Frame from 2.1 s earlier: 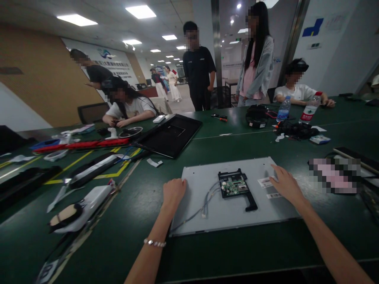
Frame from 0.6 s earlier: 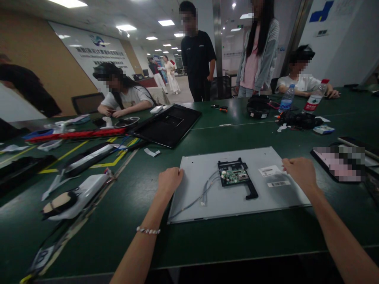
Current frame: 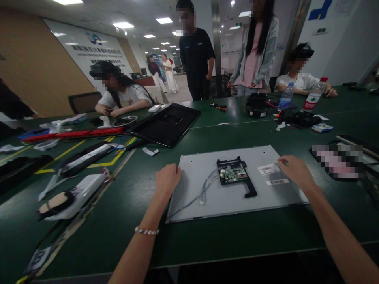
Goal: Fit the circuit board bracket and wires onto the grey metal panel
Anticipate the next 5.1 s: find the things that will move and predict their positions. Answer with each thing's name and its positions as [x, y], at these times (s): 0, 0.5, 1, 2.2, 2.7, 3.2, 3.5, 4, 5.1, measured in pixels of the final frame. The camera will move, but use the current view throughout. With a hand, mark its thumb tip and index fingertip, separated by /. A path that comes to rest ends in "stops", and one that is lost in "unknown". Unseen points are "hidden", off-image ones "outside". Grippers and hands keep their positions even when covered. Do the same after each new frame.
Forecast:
black circuit board bracket with wires: [233, 173] [233, 173] [233, 173] [235, 173] [236, 177] [240, 179] stops
long white tape strip: [147, 151] [147, 151] [147, 151] [147, 151] [147, 151] [147, 151] [147, 151] [145, 149] [175, 162]
left hand: [180, 168]/[177, 172] [187, 167]/[184, 160] [190, 169]/[187, 163] [225, 189]/[224, 160] [226, 193]/[225, 163] [217, 182]/[217, 158] [166, 155]/[165, 149] [156, 153]/[156, 155] [202, 172]/[202, 175]
right hand: [280, 161]/[277, 162] [274, 165]/[271, 157] [275, 166]/[271, 158] [247, 182]/[239, 157] [249, 187]/[240, 161] [251, 171]/[245, 157] [255, 162]/[250, 156] stops

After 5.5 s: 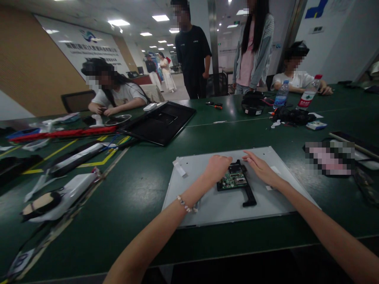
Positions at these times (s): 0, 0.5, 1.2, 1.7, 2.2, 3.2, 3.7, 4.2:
long white tape strip: [179, 168] [179, 168] [180, 168] [181, 170] [192, 182] [196, 188] [195, 189] [199, 191]
left hand: [226, 164]/[227, 165] [232, 164]/[230, 167] [176, 161]/[176, 154] [174, 164]/[177, 163] [184, 171]/[188, 170] [202, 205]/[208, 195] [202, 208]/[208, 194] [205, 198]/[205, 192]
right hand: [248, 160]/[243, 152] [248, 159]/[242, 152] [250, 160]/[245, 152] [251, 161]/[245, 153] [251, 162]/[245, 151] [211, 199]/[209, 200] [210, 220]/[205, 203] [210, 240]/[206, 206]

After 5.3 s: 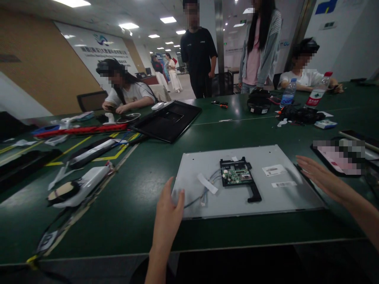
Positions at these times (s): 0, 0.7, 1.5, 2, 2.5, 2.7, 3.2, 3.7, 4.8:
grey metal panel: [238, 179] [216, 179] [179, 178] [167, 178] stops
black circuit board bracket with wires: [237, 174] [237, 174] [237, 174] [237, 174] [237, 174] [237, 174] [164, 172] [154, 161] [156, 159]
short white tape strip: [235, 159] [235, 159] [235, 159] [235, 159] [235, 159] [235, 159] [235, 159] [235, 159] [161, 146]
left hand: [183, 190]/[175, 178] [163, 205]/[144, 194] [161, 208]/[144, 197] [162, 208]/[148, 197] [164, 196]/[157, 181] [172, 193]/[165, 177] [173, 192]/[165, 175] [169, 172]/[160, 161] [160, 150]/[162, 148]
right hand: [304, 165]/[297, 158] [271, 173]/[265, 163] [215, 199]/[213, 177] [195, 199]/[197, 179] unknown

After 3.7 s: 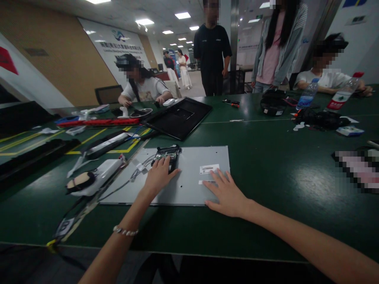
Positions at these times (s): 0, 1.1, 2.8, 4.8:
black circuit board bracket with wires: [166, 158] [168, 155] [173, 150] [173, 150]
left hand: [178, 169]/[170, 157] [170, 146]/[172, 144] [160, 143]/[157, 144] [140, 156]/[138, 156]
right hand: [205, 204]/[204, 182] [204, 203]/[204, 181] [205, 201]/[203, 180] [241, 149]/[235, 148]

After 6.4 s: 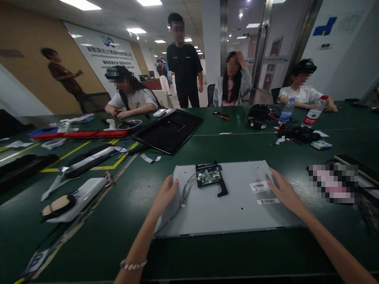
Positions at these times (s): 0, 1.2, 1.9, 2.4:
black circuit board bracket with wires: [209, 176] [211, 176] [220, 181] [223, 183]
left hand: [177, 181]/[176, 176] [200, 187]/[193, 166] [215, 194]/[211, 167] [198, 176]/[197, 162]
right hand: [269, 181]/[269, 169] [268, 186]/[263, 177] [245, 191]/[242, 172] [227, 195]/[224, 167]

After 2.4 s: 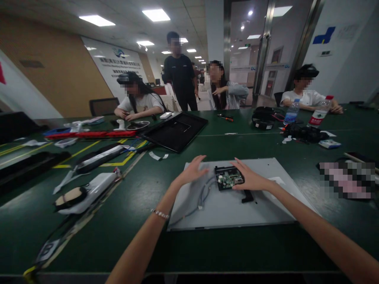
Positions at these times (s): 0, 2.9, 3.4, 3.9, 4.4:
long white tape strip: [155, 156] [155, 156] [155, 156] [158, 154] [180, 167]
short white tape strip: [165, 156] hidden [235, 168] stops
right hand: [236, 189]/[232, 162] [241, 189]/[239, 163] [243, 183]/[241, 162] unknown

